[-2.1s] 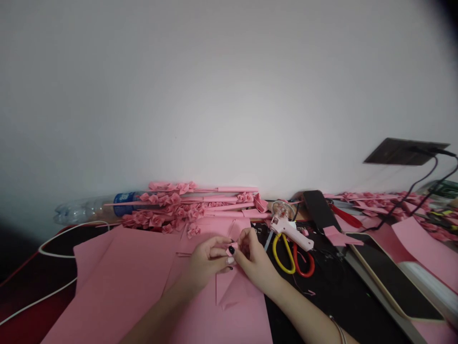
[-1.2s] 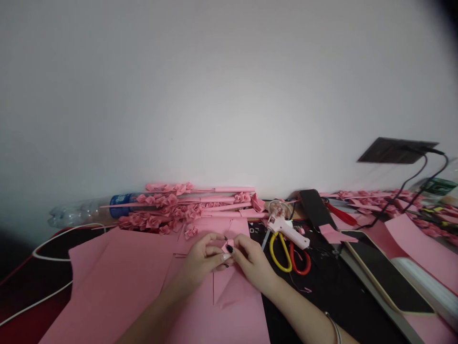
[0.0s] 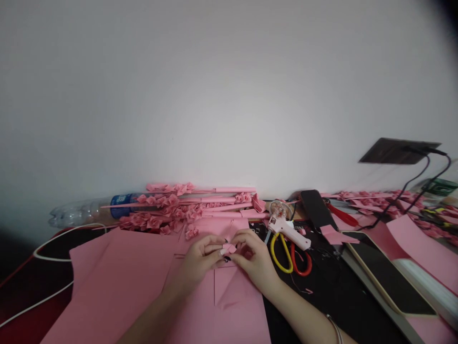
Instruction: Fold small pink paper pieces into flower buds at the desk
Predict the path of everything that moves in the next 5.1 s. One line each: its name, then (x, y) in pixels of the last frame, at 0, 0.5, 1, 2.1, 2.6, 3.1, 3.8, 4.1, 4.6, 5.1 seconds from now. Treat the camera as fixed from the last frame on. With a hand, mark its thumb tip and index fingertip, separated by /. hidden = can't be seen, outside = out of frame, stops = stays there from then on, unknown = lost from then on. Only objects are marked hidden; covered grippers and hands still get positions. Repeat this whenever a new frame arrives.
left hand: (229, 249)/(224, 244) (231, 251)/(227, 246) (230, 254)/(227, 245) (231, 259)/(228, 245) (232, 259)/(227, 246) (232, 259)/(227, 246) (229, 251)/(223, 240) stops
right hand: (229, 253)/(231, 247) (233, 249)/(236, 254) (233, 246)/(236, 251) (230, 249)/(237, 254) (231, 248)/(236, 255) (230, 249)/(236, 254) (231, 245)/(236, 257) (231, 247)/(235, 258) (232, 245)/(239, 258) (233, 245)/(239, 257)

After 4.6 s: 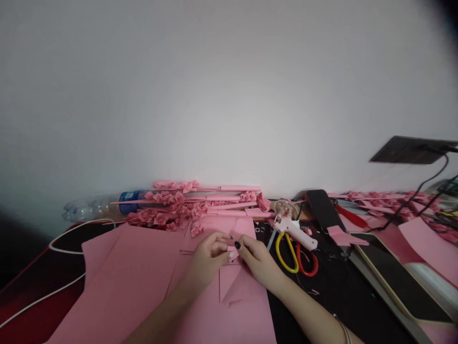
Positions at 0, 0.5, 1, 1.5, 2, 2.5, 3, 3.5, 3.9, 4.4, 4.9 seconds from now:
right hand: (238, 244)/(245, 257) (239, 243)/(245, 256) (237, 244)/(243, 257) (237, 244)/(245, 258) (239, 247)/(245, 259) (240, 246)/(245, 259) (240, 245)/(245, 259) (239, 245)/(245, 258) (239, 247)/(243, 259) (241, 246)/(244, 256) (248, 241)/(243, 249)

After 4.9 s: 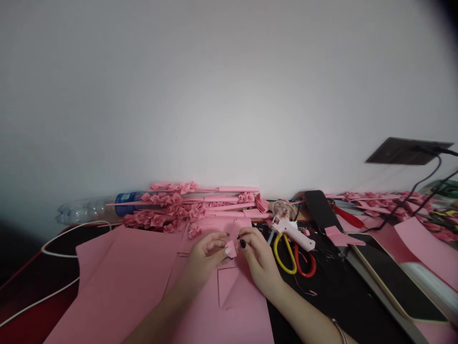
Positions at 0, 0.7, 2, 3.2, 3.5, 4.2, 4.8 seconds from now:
left hand: (233, 248)/(227, 236) (230, 246)/(231, 242) (227, 246)/(226, 246) (231, 249)/(230, 249) (232, 248)/(230, 249) (229, 247)/(228, 246) (231, 253)/(227, 245)
right hand: (246, 243)/(241, 251) (237, 248)/(234, 249) (231, 251)/(235, 254) (231, 252)/(239, 260) (231, 251)/(239, 260) (233, 249)/(238, 259) (234, 245)/(239, 258)

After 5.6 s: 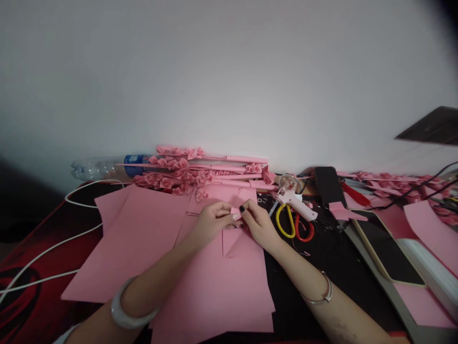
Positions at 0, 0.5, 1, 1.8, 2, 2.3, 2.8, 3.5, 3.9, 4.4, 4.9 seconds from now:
left hand: (242, 215)/(236, 212) (240, 212)/(234, 217) (239, 212)/(229, 218) (239, 211)/(230, 218) (239, 211)/(231, 217) (239, 213)/(231, 218) (240, 214)/(233, 218) (238, 219)/(239, 225) (240, 215)/(239, 221) (243, 217)/(239, 221) (240, 215)/(241, 218)
right hand: (242, 209)/(244, 217) (245, 207)/(240, 209) (244, 209)/(236, 210) (246, 210)/(235, 210) (245, 210)/(235, 210) (243, 212)/(235, 212) (241, 213)/(235, 213) (238, 213)/(239, 217) (244, 211)/(239, 220) (244, 211)/(237, 215) (247, 211)/(237, 219)

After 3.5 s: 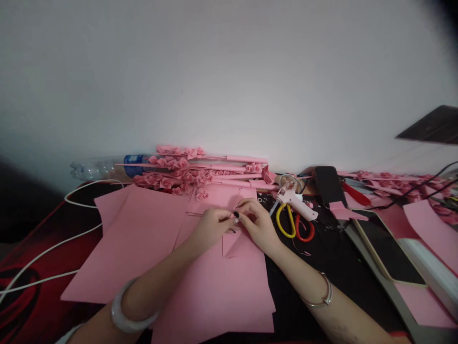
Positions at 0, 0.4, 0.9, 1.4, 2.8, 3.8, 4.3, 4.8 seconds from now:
small folded pink paper bud: (234, 216) (235, 215) (235, 214) (234, 213) (237, 215) (237, 220) (238, 227) (238, 228)
left hand: (238, 219)/(239, 225) (241, 215)/(240, 221) (243, 217)/(239, 221) (240, 215)/(242, 218) (242, 218)/(243, 221) (242, 224)/(237, 231) (242, 230)/(238, 236) (242, 231)/(237, 236)
right hand: (239, 212)/(239, 217) (244, 211)/(239, 220) (244, 211)/(238, 215) (248, 210)/(237, 219) (249, 211)/(238, 221) (238, 214)/(240, 222) (237, 219)/(239, 224) (239, 219)/(246, 230)

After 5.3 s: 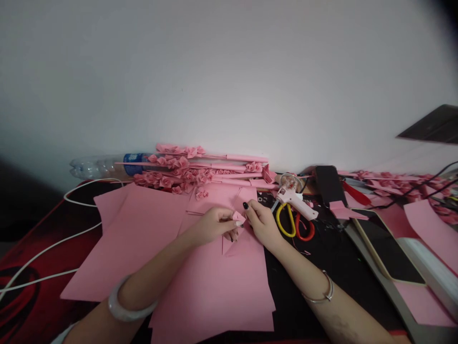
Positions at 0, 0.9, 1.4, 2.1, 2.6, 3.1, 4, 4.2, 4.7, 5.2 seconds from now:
small folded pink paper bud: (238, 219) (239, 225) (237, 211) (233, 211) (234, 211) (236, 214) (238, 217) (236, 216) (237, 214) (238, 220)
right hand: (246, 205)/(250, 218) (241, 216)/(246, 225) (244, 209)/(244, 219) (246, 211)/(239, 209) (245, 212)/(240, 209) (245, 212)/(238, 212) (247, 214)/(236, 215) (247, 215)/(235, 216) (248, 211)/(235, 216) (240, 212)/(244, 220)

